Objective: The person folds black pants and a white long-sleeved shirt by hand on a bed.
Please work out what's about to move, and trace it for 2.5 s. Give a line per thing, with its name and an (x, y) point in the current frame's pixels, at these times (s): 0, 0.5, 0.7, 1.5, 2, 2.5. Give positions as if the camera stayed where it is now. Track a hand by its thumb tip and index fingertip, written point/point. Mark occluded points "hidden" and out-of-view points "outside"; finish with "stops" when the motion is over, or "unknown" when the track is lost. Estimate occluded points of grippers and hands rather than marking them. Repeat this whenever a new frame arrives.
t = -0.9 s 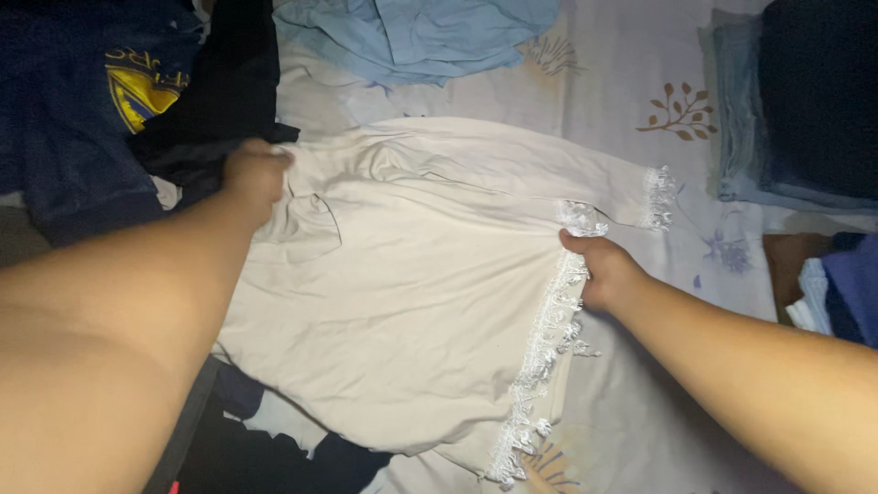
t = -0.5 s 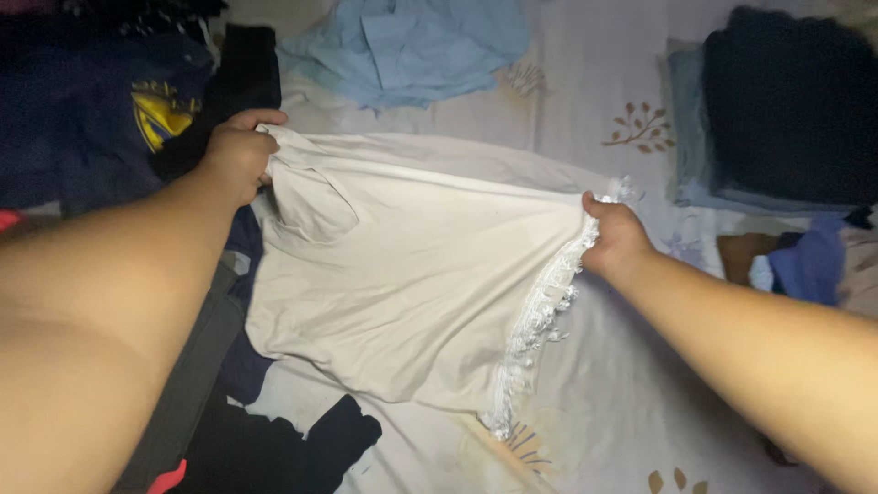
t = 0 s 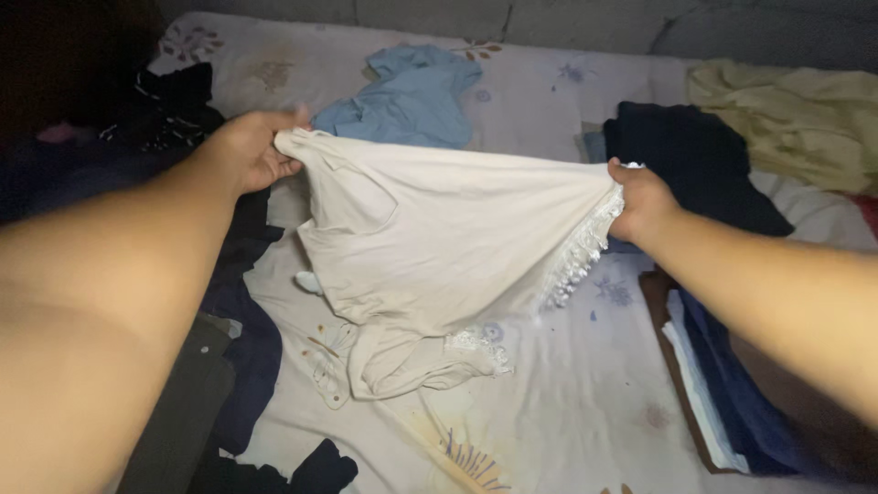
white long-sleeved shirt with lace trim: (439, 240) (474, 240) (472, 259) outside (492, 103) (463, 240)
left hand: (296, 119)/(305, 127) (300, 150)/(306, 144) (293, 167)/(298, 153) outside (303, 58)/(305, 46) (312, 258)/(316, 251)
right hand: (610, 161)/(596, 165) (655, 159)/(638, 172) (642, 193)/(655, 206) outside (698, 92)/(681, 97) (604, 285)/(603, 284)

